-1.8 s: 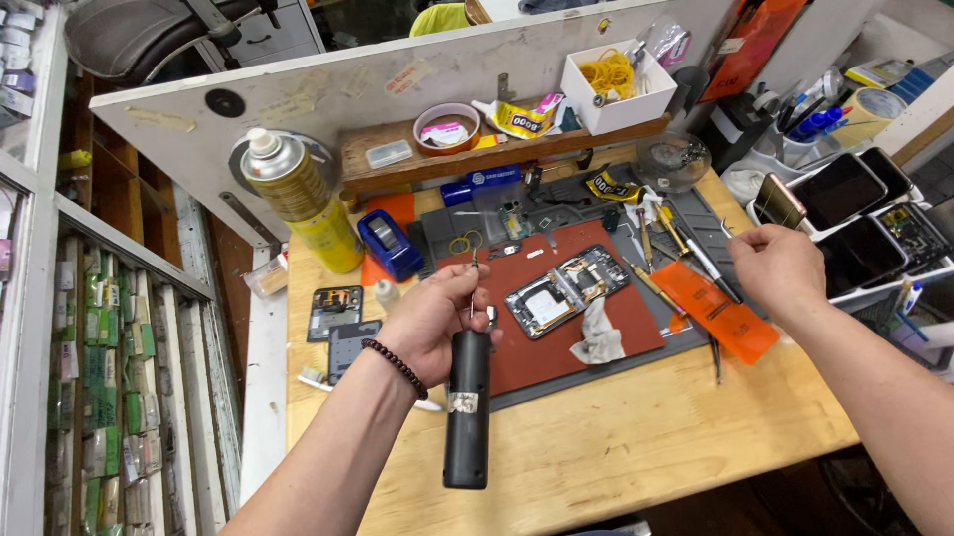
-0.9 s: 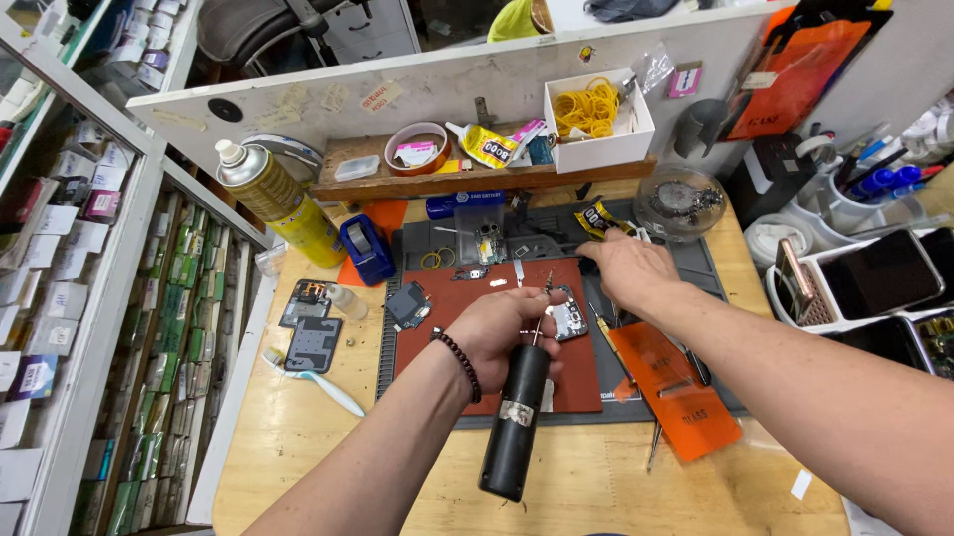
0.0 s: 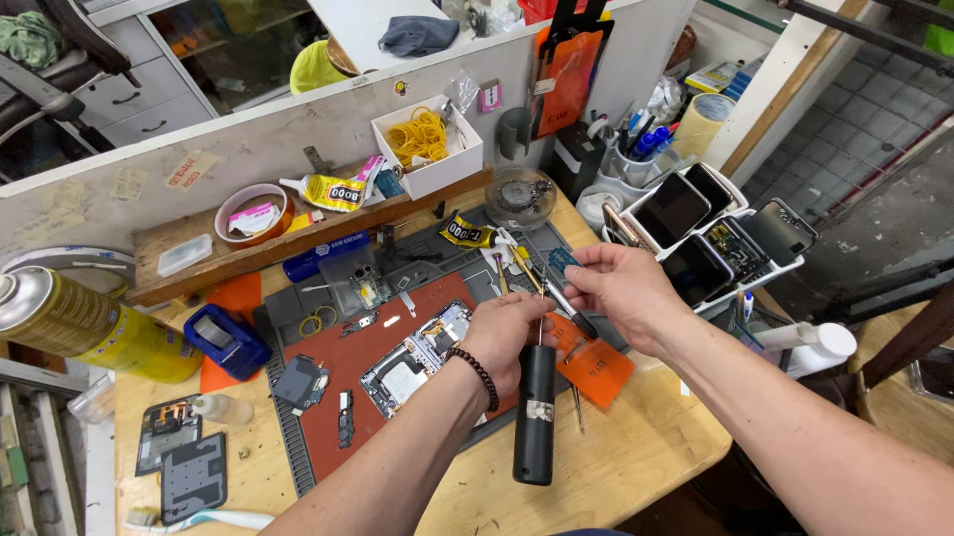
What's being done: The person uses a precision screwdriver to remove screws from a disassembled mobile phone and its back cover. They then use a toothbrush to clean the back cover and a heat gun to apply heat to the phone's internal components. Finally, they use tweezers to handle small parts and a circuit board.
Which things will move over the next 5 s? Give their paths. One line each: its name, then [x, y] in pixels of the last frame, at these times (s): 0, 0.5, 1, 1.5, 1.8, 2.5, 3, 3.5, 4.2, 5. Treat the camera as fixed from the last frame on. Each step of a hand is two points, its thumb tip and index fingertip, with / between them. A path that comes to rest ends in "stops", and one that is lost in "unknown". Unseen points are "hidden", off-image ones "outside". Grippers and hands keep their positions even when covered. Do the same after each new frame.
black electric rotary tool with thin metal shaft: [535, 409] [518, 420] [518, 413] [522, 399] [527, 398] [532, 399] [531, 391] [529, 388] [539, 392] [515, 398]
small blue razor blade: [563, 261] [556, 265] [559, 259] [557, 249] [563, 251] [566, 255] [565, 249] [566, 248] [568, 261] [551, 235]
left hand: [547, 298]/[549, 310] [550, 310]/[554, 316] [552, 303]/[556, 312] [555, 289]/[556, 300] [556, 287]/[557, 298] [564, 286]/[565, 303] [561, 280]/[560, 292] [563, 282]/[563, 291] [563, 285]/[567, 295] [529, 288]/[529, 293]
right hand: [570, 267]/[569, 265] [567, 268]/[563, 271] [564, 264]/[565, 265] [564, 255]/[566, 258] [569, 258]/[569, 260] [572, 259]/[575, 262] [572, 257]/[572, 257] [573, 257]/[575, 256] [575, 268]/[575, 269] [558, 236]/[562, 230]

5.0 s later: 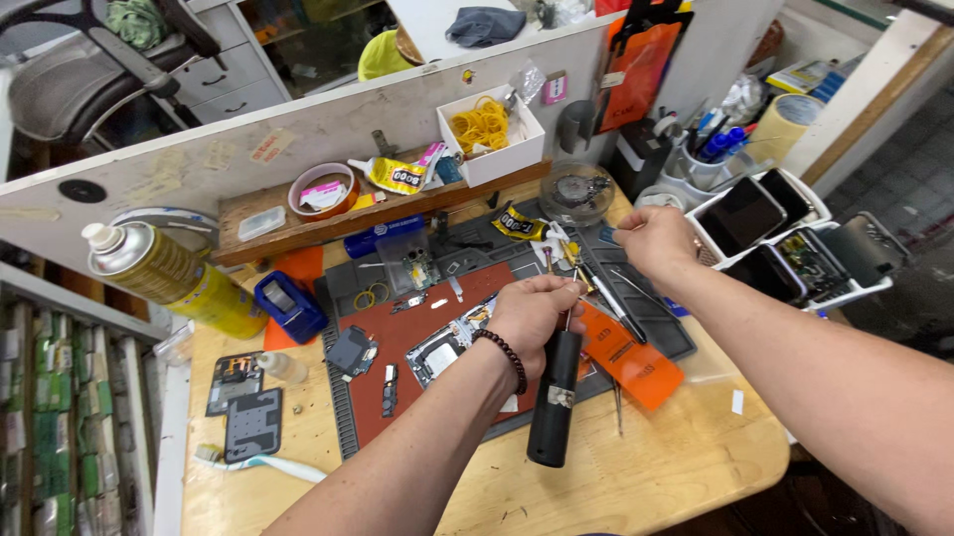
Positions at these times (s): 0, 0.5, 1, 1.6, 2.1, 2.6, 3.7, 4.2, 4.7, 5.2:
black electric rotary tool with thin metal shaft: [556, 395] [562, 375] [592, 378] [617, 389] [610, 393] [606, 371] [602, 362] [579, 379] [581, 387] [546, 370]
left hand: [581, 286]/[581, 292] [583, 272]/[583, 280] [607, 270]/[606, 275] [643, 266]/[651, 278] [646, 275]/[647, 292] [651, 254]/[641, 271] [641, 265]/[647, 291] [592, 290]/[585, 294] [604, 288]/[608, 302] [573, 261]/[579, 274]
right hand: [615, 236]/[620, 231] [580, 246]/[589, 254] [608, 243]/[624, 257] [682, 231]/[665, 249] [667, 253]/[648, 265] [652, 237]/[636, 250] [634, 236]/[622, 257] [588, 266]/[589, 272] [651, 174]/[645, 187] [626, 240]/[613, 260]

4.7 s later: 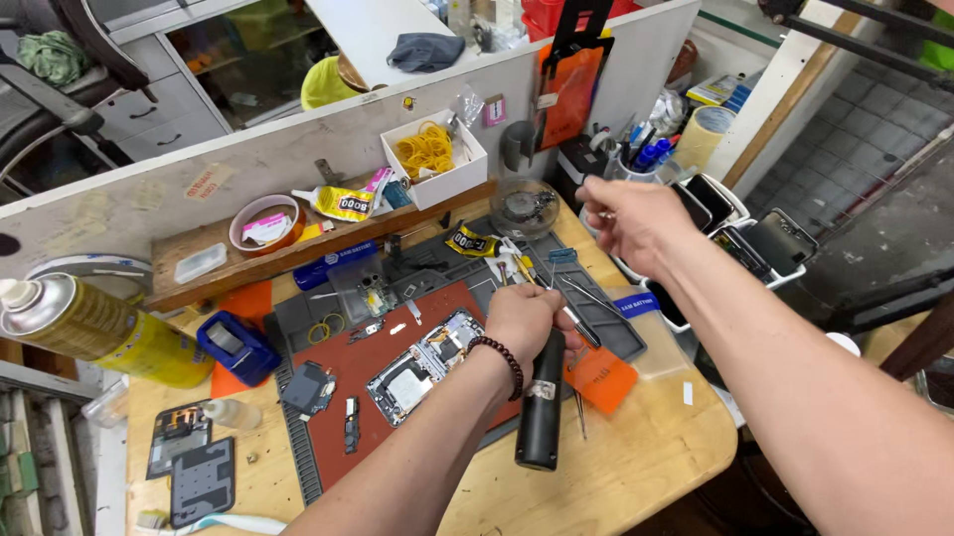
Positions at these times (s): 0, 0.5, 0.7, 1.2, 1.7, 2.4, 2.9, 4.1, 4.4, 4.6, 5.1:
black electric rotary tool with thin metal shaft: [543, 393] [507, 380] [488, 383] [449, 434] outside [325, 447] [507, 388] [571, 398] [558, 409] [564, 414] [561, 417]
left hand: [555, 295]/[560, 308] [523, 272]/[530, 284] [490, 274]/[501, 285] [430, 320]/[444, 331] [296, 416]/[310, 422] [263, 364]/[280, 357] [286, 292]/[302, 303] [481, 358]/[436, 326] [497, 340]/[449, 315] stops
right hand: [586, 185]/[582, 198] [570, 248]/[561, 268] [552, 252]/[537, 250] [494, 279]/[489, 284] [319, 389]/[324, 386] [300, 381]/[285, 382] [446, 355]/[450, 353] [523, 366]/[521, 331] [512, 374]/[509, 341] stops

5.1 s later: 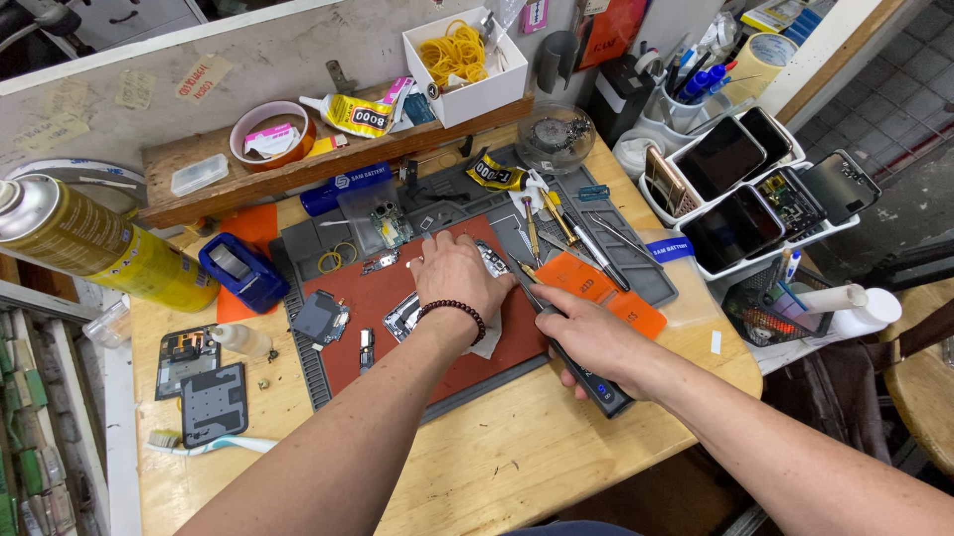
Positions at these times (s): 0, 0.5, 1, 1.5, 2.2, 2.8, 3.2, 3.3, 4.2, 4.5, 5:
black electric rotary tool with thin metal shaft: [583, 362] [592, 349] [647, 319] [637, 331] [582, 350] [582, 360] [584, 362] [585, 363] [582, 367] [572, 363] [582, 362]
crumpled white wipe: [486, 339] [490, 303] [561, 247] [553, 211] stops
left hand: [515, 284]/[470, 257] [481, 337]/[481, 332] [556, 237]/[550, 241] [523, 220]/[519, 196] [517, 284]/[467, 252] stops
right hand: [539, 319]/[533, 289] [549, 301]/[542, 272] [628, 269]/[620, 248] [612, 280]/[603, 259] [538, 310]/[531, 281] [540, 321]/[536, 290] [541, 324]/[535, 293] [541, 324]/[537, 293] [538, 322]/[538, 291] stops

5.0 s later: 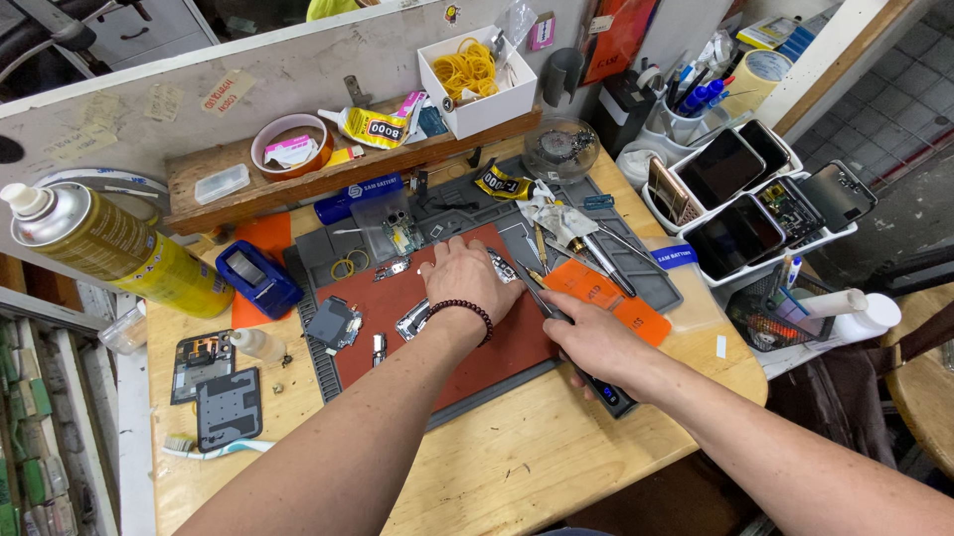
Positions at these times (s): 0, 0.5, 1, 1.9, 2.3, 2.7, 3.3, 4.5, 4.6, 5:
black electric rotary tool with thin metal shaft: [589, 366] [593, 370] [578, 352] [570, 343] [577, 332] [591, 303] [593, 236] [571, 217] [568, 218] [560, 216]
disassembled flip phone body: [459, 295] [460, 295] [458, 294] [455, 291] [457, 291] [454, 292] [447, 285] [453, 276] [452, 276] [446, 280]
left hand: [527, 287]/[476, 260] [525, 289]/[476, 260] [526, 286]/[474, 258] [520, 293]/[477, 259] [511, 300]/[464, 263] [499, 310]/[452, 273] [491, 311]/[446, 271] [488, 311]/[443, 280] [487, 311]/[442, 280] [466, 329]/[410, 301]
right hand: [548, 327]/[539, 294] [548, 330]/[541, 297] [536, 314]/[531, 285] [527, 308]/[523, 279] [530, 301]/[524, 274] [537, 281]/[522, 260] [542, 246]/[512, 244] [525, 238]/[495, 244] [522, 240]/[491, 246] [514, 240]/[485, 247]

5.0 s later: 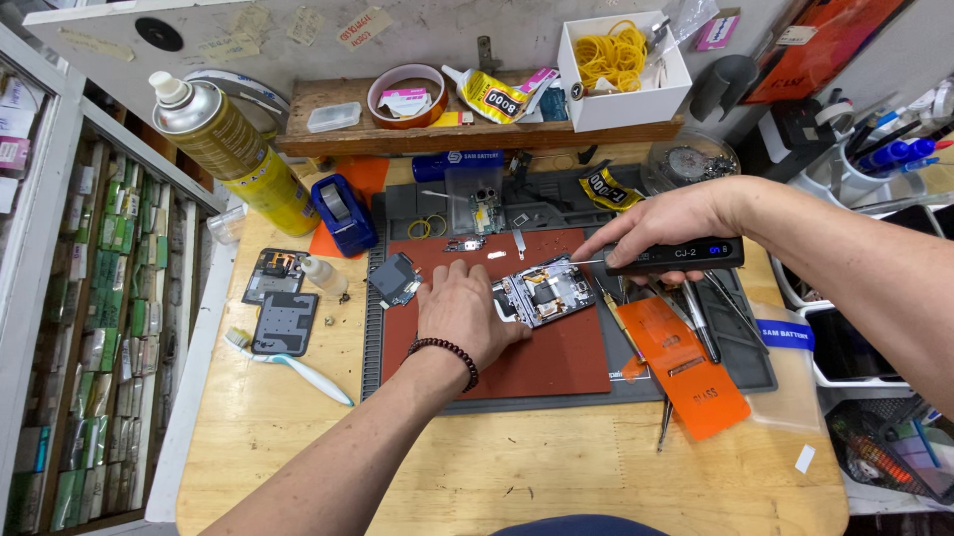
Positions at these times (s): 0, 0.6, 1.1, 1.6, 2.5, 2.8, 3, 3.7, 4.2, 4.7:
black electric rotary tool with thin metal shaft: [672, 256] [659, 265] [641, 368] [602, 411] [583, 414] [586, 415] [586, 413] [610, 411] [645, 434] [606, 405]
left hand: [526, 339]/[479, 290] [529, 342]/[490, 293] [537, 346]/[502, 291] [543, 350]/[509, 286] [543, 347]/[512, 287] [544, 344]/[513, 284] [544, 345]/[511, 285] [524, 266]/[525, 257] [535, 275]/[529, 269] [536, 234]/[539, 250]
right hand: [609, 266]/[574, 261] [595, 272]/[563, 269] [576, 335]/[559, 301] [562, 366]/[559, 322] [556, 364]/[558, 317] [553, 366]/[552, 318] [557, 367]/[556, 320] [568, 355]/[560, 298] [602, 374]/[605, 322] [561, 336]/[566, 293]

